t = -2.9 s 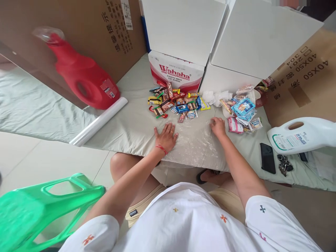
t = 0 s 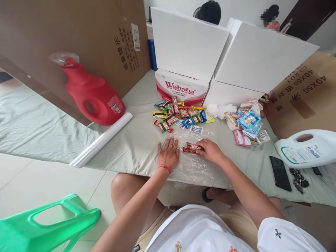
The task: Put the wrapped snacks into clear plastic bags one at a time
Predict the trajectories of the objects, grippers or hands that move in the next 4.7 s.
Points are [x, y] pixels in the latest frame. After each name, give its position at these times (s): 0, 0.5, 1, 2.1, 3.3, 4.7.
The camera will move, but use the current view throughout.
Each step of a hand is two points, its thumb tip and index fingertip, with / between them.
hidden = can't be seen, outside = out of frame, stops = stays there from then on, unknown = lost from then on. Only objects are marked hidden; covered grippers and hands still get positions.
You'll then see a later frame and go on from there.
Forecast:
red-brown wrapped snack bar: [193, 148] [193, 152] [196, 151] [196, 151] [199, 154] [199, 154]
left hand: [178, 148]/[178, 139] [177, 148]/[178, 140] [175, 147]/[173, 138] [170, 151]/[169, 141] [187, 146]/[179, 141] [165, 154]/[165, 159]
right hand: [197, 151]/[195, 148] [197, 155]/[195, 152] [202, 133]/[200, 129] [197, 161]/[190, 162] [202, 169]/[194, 163] [196, 168]/[182, 158]

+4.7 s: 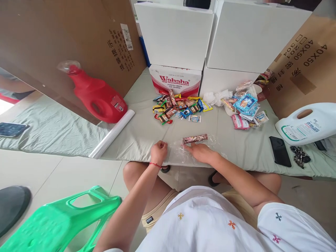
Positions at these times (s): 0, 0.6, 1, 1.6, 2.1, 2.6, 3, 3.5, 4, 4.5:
left hand: [167, 143]/[167, 147] [176, 144]/[173, 135] [165, 142]/[167, 143] [185, 146]/[187, 144] [180, 152]/[180, 146] [179, 153]/[179, 147] [179, 153]/[180, 147] [178, 168]/[178, 153] [181, 166]/[178, 153] [179, 158]/[177, 153]
right hand: [196, 153]/[183, 146] [194, 154]/[182, 146] [193, 154]/[180, 146] [191, 154]/[187, 153] [212, 144]/[205, 140] [217, 134]/[215, 134] [213, 146]/[208, 142] [216, 167]/[212, 164] [216, 146]/[214, 148] [205, 127]/[203, 128]

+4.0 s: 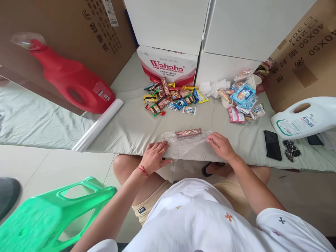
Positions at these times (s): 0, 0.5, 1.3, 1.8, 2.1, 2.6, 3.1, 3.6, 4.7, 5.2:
clear plastic wrap sheet: [187, 143] [185, 138] [185, 135] [187, 134] [191, 133] [191, 134] [196, 134] [195, 133] [191, 134] [191, 132]
left hand: [173, 160]/[170, 146] [171, 151]/[170, 146] [164, 136]/[163, 139] [164, 136]/[163, 139] [177, 130]/[175, 132] [182, 134]/[186, 131] [186, 133]/[187, 131] [186, 134]/[187, 132] [181, 136]/[186, 129] [187, 133]/[192, 131]
right hand: [209, 140]/[207, 142] [199, 120]/[197, 120] [199, 119]/[196, 118] [180, 141]/[176, 133] [182, 137]/[176, 135] [196, 132]/[191, 127] [205, 128]/[207, 130] [203, 128]/[206, 132] [184, 142]/[182, 131] [183, 143]/[180, 135]

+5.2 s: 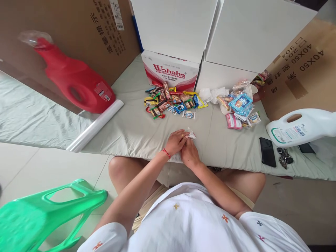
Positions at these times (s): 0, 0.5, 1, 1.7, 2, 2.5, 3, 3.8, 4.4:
clear plastic wrap sheet: [190, 136] [185, 138] [181, 141] [180, 143] [180, 141] [182, 142] [181, 145] [176, 153] [174, 151]
red-brown wrapped snack bar: [189, 136] [185, 138] [181, 141] [180, 143] [179, 142] [180, 143] [180, 145] [176, 154] [174, 151]
left hand: [186, 137]/[190, 135] [183, 140]/[185, 135] [181, 141]/[184, 136] [180, 141]/[179, 141] [177, 140]/[176, 140] [178, 141]/[176, 141] [178, 145]/[179, 143] [166, 143]/[176, 133] [167, 134]/[173, 133]
right hand: [181, 147]/[179, 139] [189, 138]/[184, 132] [184, 143]/[182, 139] [186, 143]/[181, 144] [182, 150]/[180, 148] [196, 138]/[195, 140] [187, 145]/[183, 143] [172, 158]/[176, 163] [174, 156]/[175, 159]

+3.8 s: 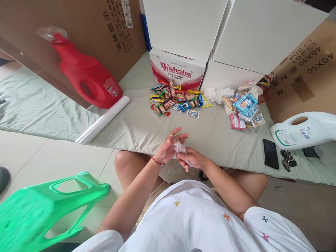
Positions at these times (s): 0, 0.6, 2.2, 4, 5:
clear plastic wrap sheet: [181, 150] [178, 148] [258, 117] stops
red-brown wrapped snack bar: [181, 151] [178, 148] [258, 117] stops
left hand: [172, 140]/[181, 131] [173, 131]/[178, 130] [172, 143]/[174, 142] [164, 145]/[169, 146] [185, 131]/[173, 116]
right hand: [177, 154]/[180, 160] [179, 153]/[179, 156] [258, 124]/[257, 125] unknown

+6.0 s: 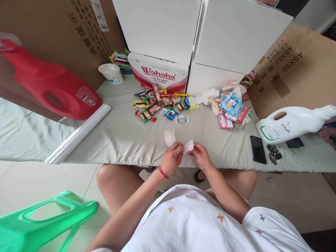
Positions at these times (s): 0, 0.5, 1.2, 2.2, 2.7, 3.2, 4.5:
small translucent white bag: [188, 146] [177, 141] stops
small translucent white bag: [189, 146] [187, 147] [184, 150] [185, 156] [191, 152] [189, 152] [197, 141]
left hand: [182, 150]/[185, 153] [183, 154]/[184, 151] [182, 150]/[180, 152] [183, 154]/[183, 159] [183, 151]/[181, 156] [181, 152]/[179, 156] [159, 142]/[159, 148]
right hand: [190, 147]/[190, 149] [190, 146]/[190, 150] [188, 151]/[189, 152] [186, 156]/[189, 158] [192, 151]/[194, 154] [198, 148]/[199, 151] [199, 147]/[199, 150]

